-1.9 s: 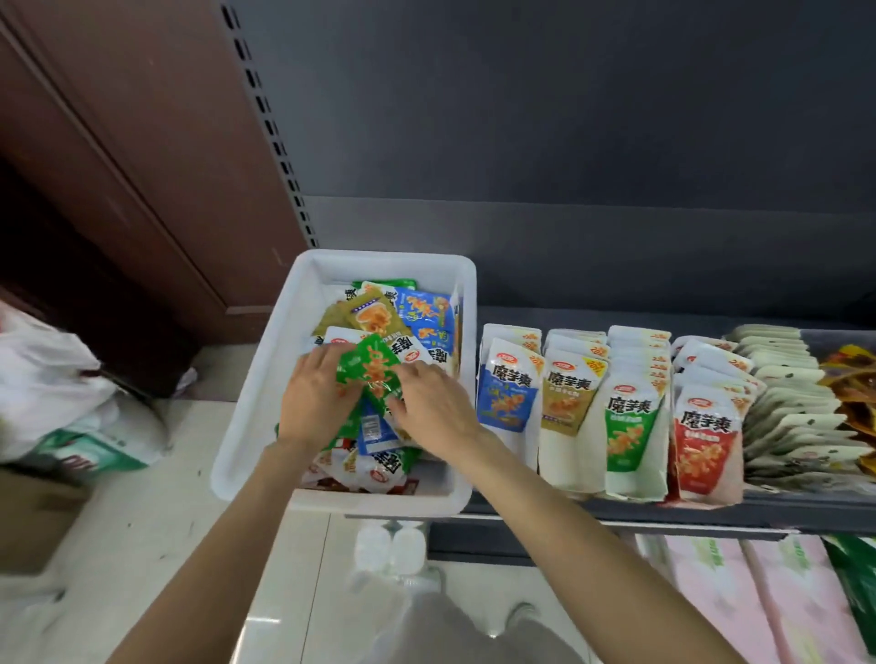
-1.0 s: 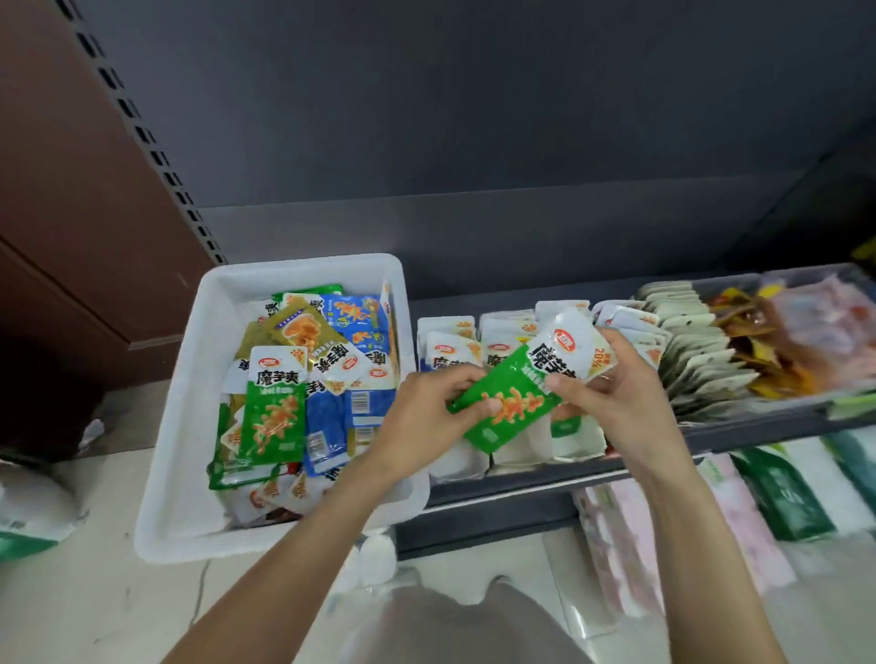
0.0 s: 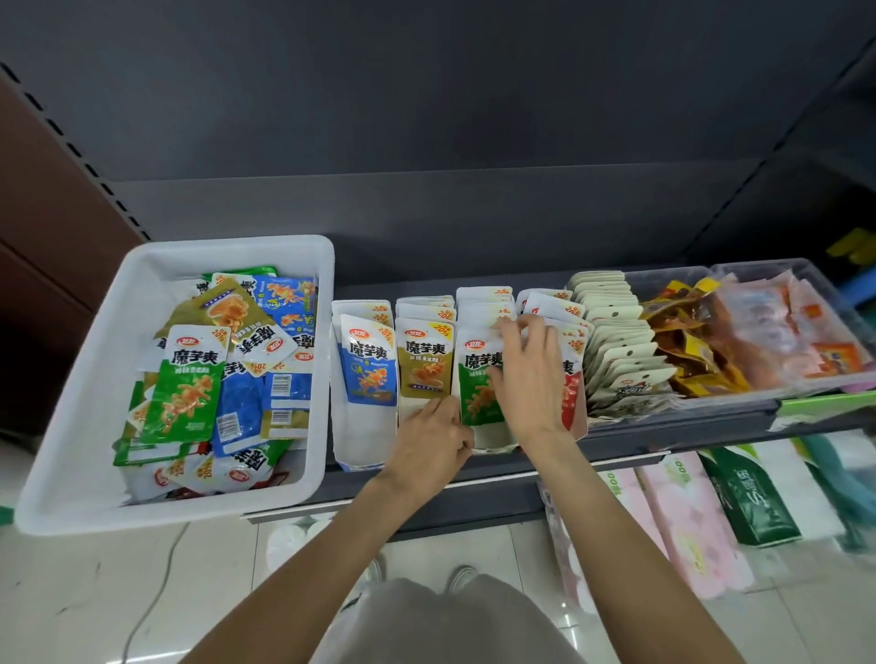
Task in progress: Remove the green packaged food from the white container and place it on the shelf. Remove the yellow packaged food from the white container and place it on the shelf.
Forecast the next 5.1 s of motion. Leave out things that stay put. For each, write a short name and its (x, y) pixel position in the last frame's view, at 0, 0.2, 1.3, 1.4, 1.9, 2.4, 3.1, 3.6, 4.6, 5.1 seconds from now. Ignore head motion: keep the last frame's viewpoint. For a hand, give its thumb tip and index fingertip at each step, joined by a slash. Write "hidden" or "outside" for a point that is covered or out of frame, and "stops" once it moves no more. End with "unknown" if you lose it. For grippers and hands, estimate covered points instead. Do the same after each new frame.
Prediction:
green snack packet: (186, 385) (186, 385) (194, 372) (192, 374) (232, 386) (558, 343) (486, 369) (482, 388) stops
yellow snack packet: (244, 324) (244, 324) (244, 324) (244, 324) (244, 324) (244, 324) (244, 324) (244, 324) (238, 318) (271, 358)
left hand: (478, 434)/(480, 427) (481, 435)/(481, 424) (202, 390)/(157, 351) (200, 391)/(158, 352) (224, 391)/(215, 361) (466, 450)/(466, 420) (479, 441)/(480, 430) (478, 437)/(480, 420) (210, 399)/(186, 351) (223, 357)/(227, 334)
right hand: (498, 370)/(503, 327) (495, 375)/(517, 318) (206, 387)/(208, 353) (207, 388)/(207, 360) (243, 375)/(260, 301) (586, 332)/(594, 311) (494, 341)/(495, 320) (509, 345)/(527, 303) (239, 357)/(261, 312) (294, 289)/(288, 290)

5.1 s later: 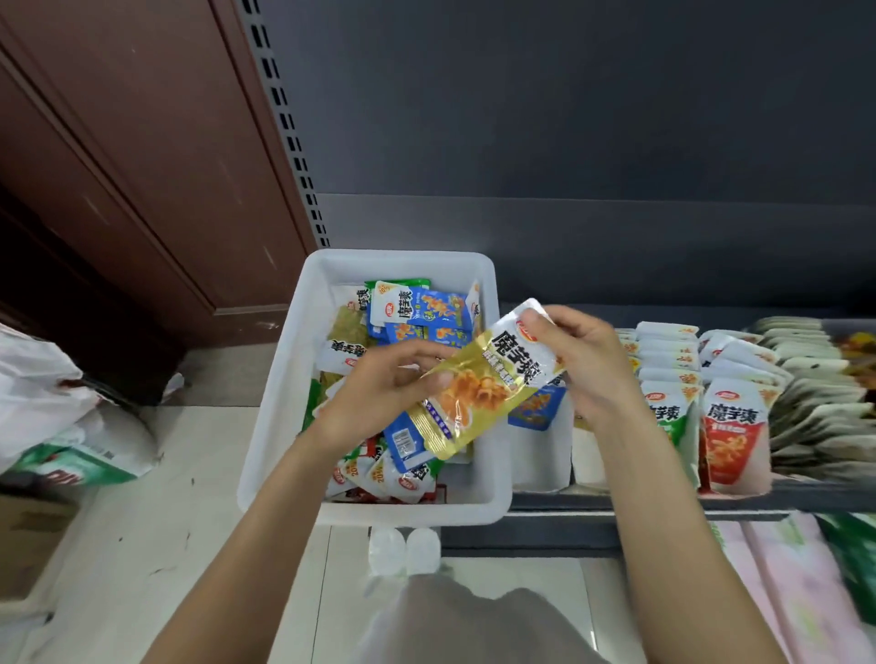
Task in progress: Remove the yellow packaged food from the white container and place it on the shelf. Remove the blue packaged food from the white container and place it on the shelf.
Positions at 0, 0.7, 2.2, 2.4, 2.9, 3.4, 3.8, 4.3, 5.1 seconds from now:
yellow snack packet: (486, 379) (628, 393) (599, 400) stops
blue snack packet: (407, 440) (407, 440) (405, 366) (454, 355) (595, 384) (560, 391) (547, 395) (488, 406) (488, 406)
blue snack packet: hidden hidden hidden hidden (449, 341) (449, 341) (449, 341) (433, 344) (466, 368)
left hand: (453, 375)/(459, 354) (595, 454)/(589, 431) (371, 359)/(371, 352) (425, 384)/(428, 361) (528, 407)/(532, 397) (508, 396)/(500, 359) (451, 386)/(448, 362) (376, 395)/(360, 353) (429, 354)/(428, 330)
right hand: (520, 315)/(514, 315) (639, 373)/(633, 342) (428, 364)/(423, 345) (473, 362)/(486, 326) (604, 370)/(613, 350) (573, 361)/(571, 338) (542, 349)/(549, 328) (387, 376)/(405, 328) (479, 345)/(475, 338)

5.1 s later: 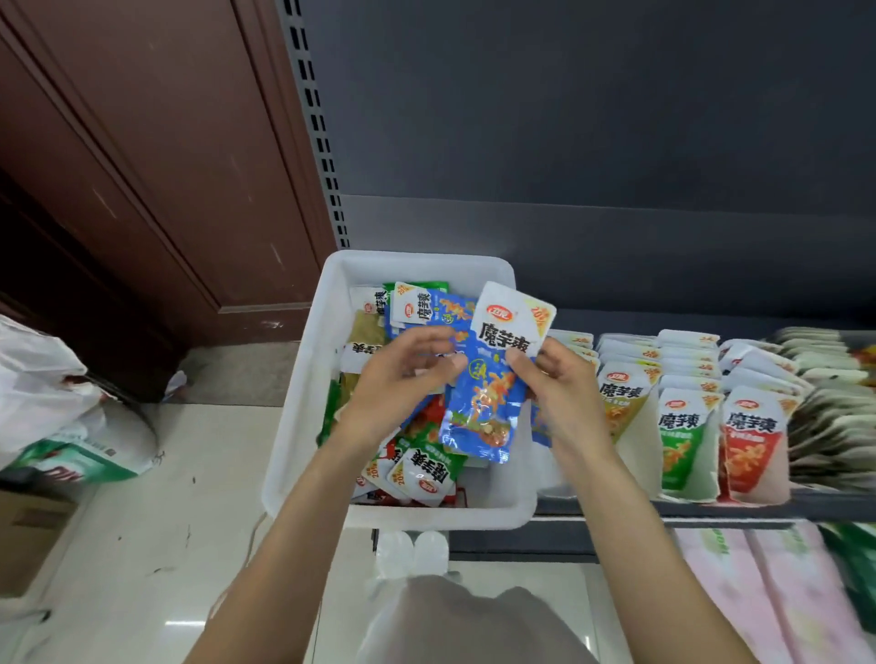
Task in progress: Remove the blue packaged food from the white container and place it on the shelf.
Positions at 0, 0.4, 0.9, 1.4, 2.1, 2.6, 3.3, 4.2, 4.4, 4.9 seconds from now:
blue snack packet: (494, 372) (605, 391) (560, 404) (557, 401) (557, 401) (557, 401) (557, 401) hidden hidden hidden
blue snack packet: (433, 308) (433, 308) (433, 308) (433, 308) (426, 322) (388, 364) (638, 380) (566, 411) (562, 425) (562, 425)
left hand: (461, 358)/(460, 334) (568, 408)/(570, 395) (542, 373)/(539, 353) (405, 399)/(396, 373) (405, 407)/(398, 374) (364, 368)/(382, 377) (533, 404)/(522, 354) (523, 404)/(512, 364) (437, 391)/(429, 367) (406, 400)/(403, 368)
right hand: (508, 350)/(504, 343) (641, 362)/(651, 366) (602, 377)/(597, 357) (469, 405)/(456, 388) (443, 346)/(430, 315) (404, 384)/(401, 355) (657, 366)/(660, 358) (573, 386)/(587, 351) (523, 387)/(516, 376) (438, 400)/(454, 357)

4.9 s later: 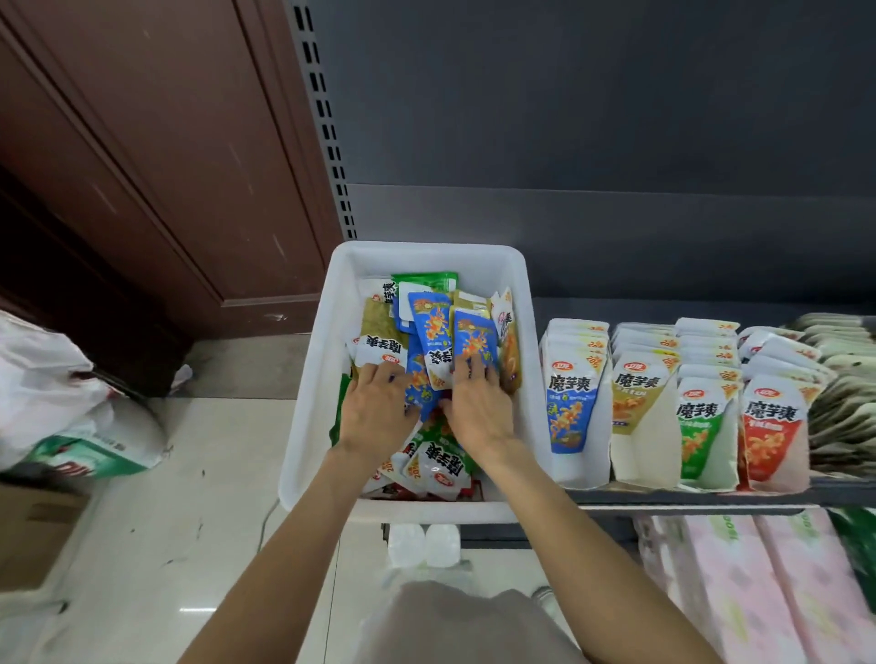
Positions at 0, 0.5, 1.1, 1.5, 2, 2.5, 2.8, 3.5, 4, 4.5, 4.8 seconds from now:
blue snack packet: (474, 345) (451, 384) (583, 385) (622, 389) (596, 416) (604, 431) (604, 431) (604, 431) hidden hidden hidden
blue snack packet: (486, 396) (486, 396) (486, 396) (486, 396) (486, 396) (486, 396) (471, 378) (553, 398) (600, 418) (592, 428) (592, 428)
left hand: (418, 393)/(414, 361) (431, 343)/(423, 305) (584, 395)/(580, 371) (592, 390)/(573, 386) (561, 377)/(558, 357) (430, 397)/(427, 373) (426, 389)/(418, 385) (521, 419)/(526, 381) (565, 394)/(560, 390) (556, 372)/(552, 346) (449, 373)/(439, 355)
right hand: (450, 392)/(465, 348) (509, 360)/(496, 351) (611, 371)/(614, 359) (629, 374)/(631, 375) (603, 388)/(616, 383) (477, 394)/(475, 362) (463, 418)/(456, 366) (562, 378)/(573, 354) (616, 385)/(640, 402) (618, 377)/(633, 359) (522, 378)/(515, 368)

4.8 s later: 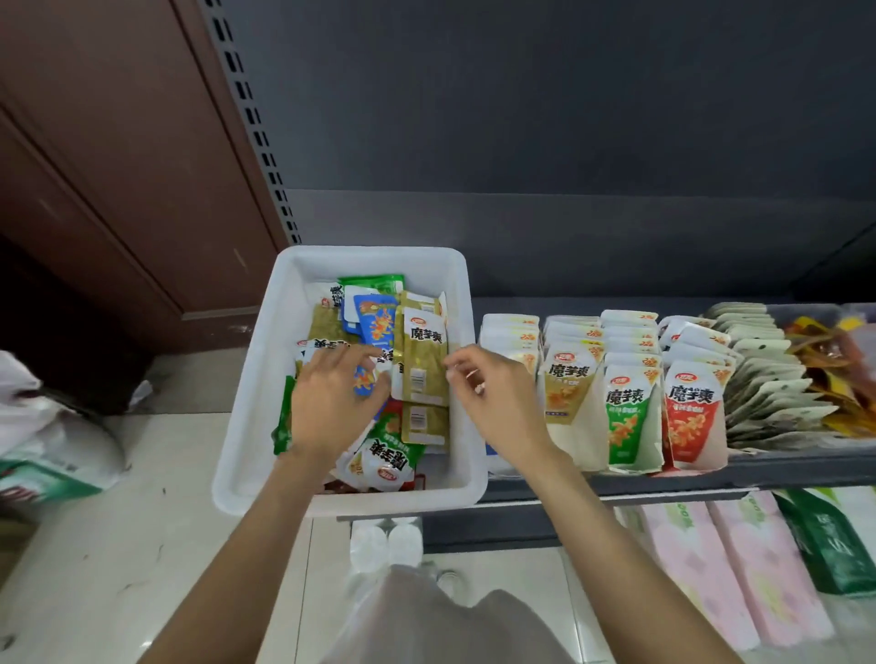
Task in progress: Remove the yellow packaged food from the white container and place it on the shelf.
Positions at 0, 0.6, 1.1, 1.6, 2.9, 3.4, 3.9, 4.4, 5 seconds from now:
yellow snack packet: (424, 353) (381, 357) (449, 367) (606, 377) (572, 384) (572, 384) (572, 384) hidden hidden
yellow snack packet: hidden hidden (394, 353) (394, 353) (392, 360) (386, 368) (426, 380) (566, 380) (578, 396)
left hand: (384, 368)/(375, 352) (355, 380)/(344, 360) (441, 369)/(431, 332) (585, 376)/(584, 355) (362, 399)/(355, 370) (368, 398)/(380, 355) (417, 379)/(416, 369) (532, 390)/(538, 372) (563, 378)/(567, 365)
right hand: (451, 369)/(444, 360) (403, 385)/(382, 354) (472, 370)/(478, 339) (632, 358)/(649, 331) (399, 384)/(388, 368) (421, 370)/(406, 357) (462, 324)/(460, 310) (597, 338)/(599, 333) (596, 380)/(586, 367)

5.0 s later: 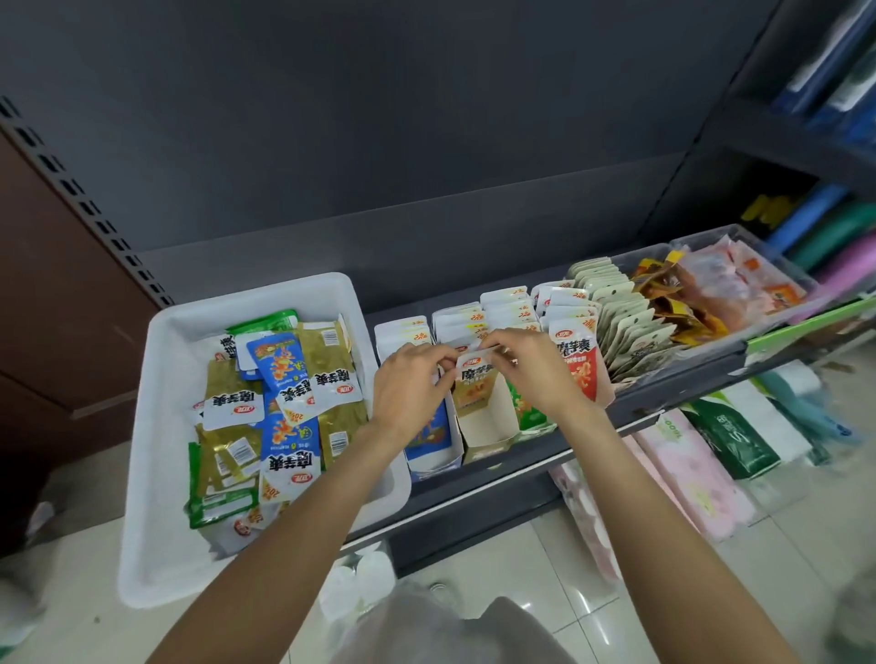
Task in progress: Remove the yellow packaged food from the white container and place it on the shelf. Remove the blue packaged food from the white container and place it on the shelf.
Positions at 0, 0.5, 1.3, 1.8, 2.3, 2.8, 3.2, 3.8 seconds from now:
yellow snack packet: (328, 367) (328, 367) (308, 379) (326, 420) (446, 381) (474, 371) (459, 361) (459, 361)
left hand: (458, 365)/(459, 352) (344, 365)/(351, 361) (292, 459)/(274, 419) (320, 419)/(320, 412) (433, 396)/(439, 394) (460, 380)/(457, 372) (412, 346)/(410, 344) (261, 444)/(249, 419)
right hand: (488, 358)/(477, 349) (432, 377)/(419, 365) (321, 406)/(311, 401) (362, 360)/(358, 333) (480, 343)/(474, 331) (482, 351)/(472, 349) (501, 322)/(491, 305) (286, 408)/(312, 370)

